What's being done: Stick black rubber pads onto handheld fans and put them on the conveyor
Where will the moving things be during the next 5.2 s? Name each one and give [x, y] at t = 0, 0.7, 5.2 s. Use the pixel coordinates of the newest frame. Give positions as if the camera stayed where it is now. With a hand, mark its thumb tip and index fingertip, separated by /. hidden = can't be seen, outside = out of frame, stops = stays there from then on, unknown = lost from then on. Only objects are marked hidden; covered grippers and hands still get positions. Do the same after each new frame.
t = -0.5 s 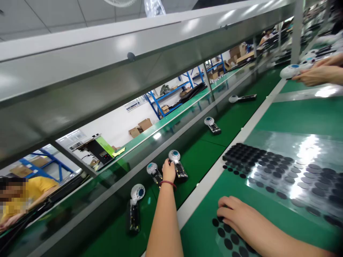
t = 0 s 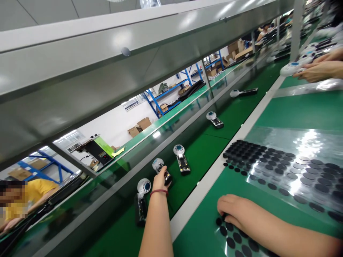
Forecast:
white-headed handheld fan with open black handle: [162, 172] [195, 210] [243, 228]
left hand: [166, 166]/[167, 169] [208, 208]/[197, 209] [234, 235]/[227, 221]
right hand: [233, 216]/[225, 221] [229, 215]/[232, 223] [252, 214]/[257, 227]

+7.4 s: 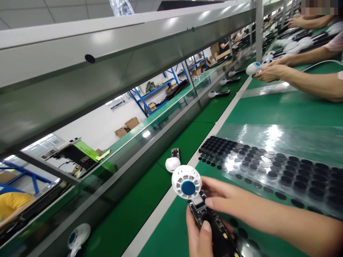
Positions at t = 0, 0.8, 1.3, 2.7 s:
white-headed handheld fan with open black handle: [200, 210] [207, 211] [164, 182] [170, 147]
white-headed handheld fan with open black handle: [174, 161] [174, 161] [183, 148] [170, 217]
left hand: [205, 216]/[196, 200] [199, 213]/[192, 201] [165, 181]/[165, 182] [180, 213]/[182, 209]
right hand: [208, 197]/[192, 179] [206, 212]/[194, 189] [183, 154]/[179, 143] [185, 179]/[178, 182]

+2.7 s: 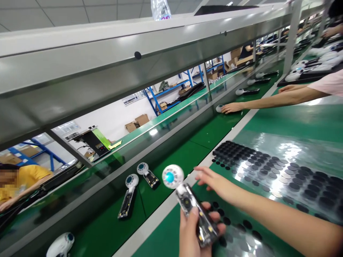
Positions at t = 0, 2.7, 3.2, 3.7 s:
white-headed handheld fan with open black handle: [189, 203] hidden hidden [223, 218]

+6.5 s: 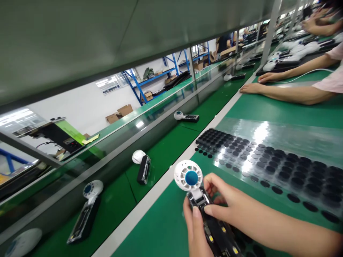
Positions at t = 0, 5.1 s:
white-headed handheld fan with open black handle: [142, 166] [195, 192]
right hand: [209, 203]/[205, 194] [199, 183]/[200, 186]

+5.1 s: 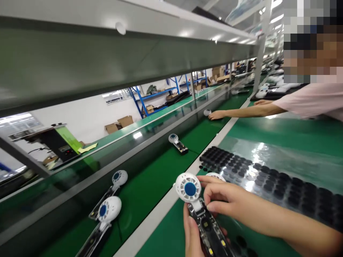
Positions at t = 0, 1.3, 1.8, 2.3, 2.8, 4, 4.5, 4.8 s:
white-headed handheld fan with open black handle: [201, 216] [208, 215] [208, 218] [171, 170] [201, 133] stops
white-headed handheld fan with open black handle: [100, 228] [100, 228] [100, 228] [100, 228] [142, 178] [201, 211] [205, 215] [205, 216]
left hand: [184, 211]/[185, 201] [193, 214]/[193, 198] [195, 211]/[188, 200] [171, 169]/[164, 164] [144, 163]/[140, 160] [215, 220]/[181, 199] [223, 236]/[184, 202] [223, 235]/[184, 204]
right hand: [209, 204]/[211, 208] [215, 221]/[213, 224] [210, 219]/[203, 210] [215, 226]/[209, 225] [222, 232]/[209, 234] [214, 199]/[217, 203] [219, 214]/[220, 219] [216, 213]/[219, 219]

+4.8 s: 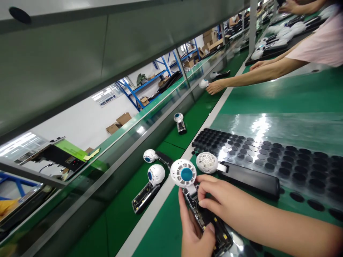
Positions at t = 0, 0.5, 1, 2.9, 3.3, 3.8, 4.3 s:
white-headed handheld fan with open black handle: [198, 202] [197, 206] [123, 202] [134, 171] stops
white-headed handheld fan with open black handle: [157, 158] [157, 158] [157, 158] [157, 158] [180, 124] [227, 159] hidden
white-headed handheld fan with closed black handle: [236, 173] [236, 173] [236, 173] [225, 161] [240, 144] [258, 153] [258, 153]
left hand: [212, 220]/[179, 193] [196, 207]/[179, 192] [125, 197]/[118, 193] [180, 145]/[172, 141] [197, 120]/[193, 122] [226, 191]/[218, 175] unknown
right hand: [204, 200]/[206, 207] [205, 207]/[196, 199] [218, 223]/[208, 222] [225, 164]/[214, 135] [237, 147]/[231, 123] [219, 130]/[239, 111] [199, 168]/[199, 149]

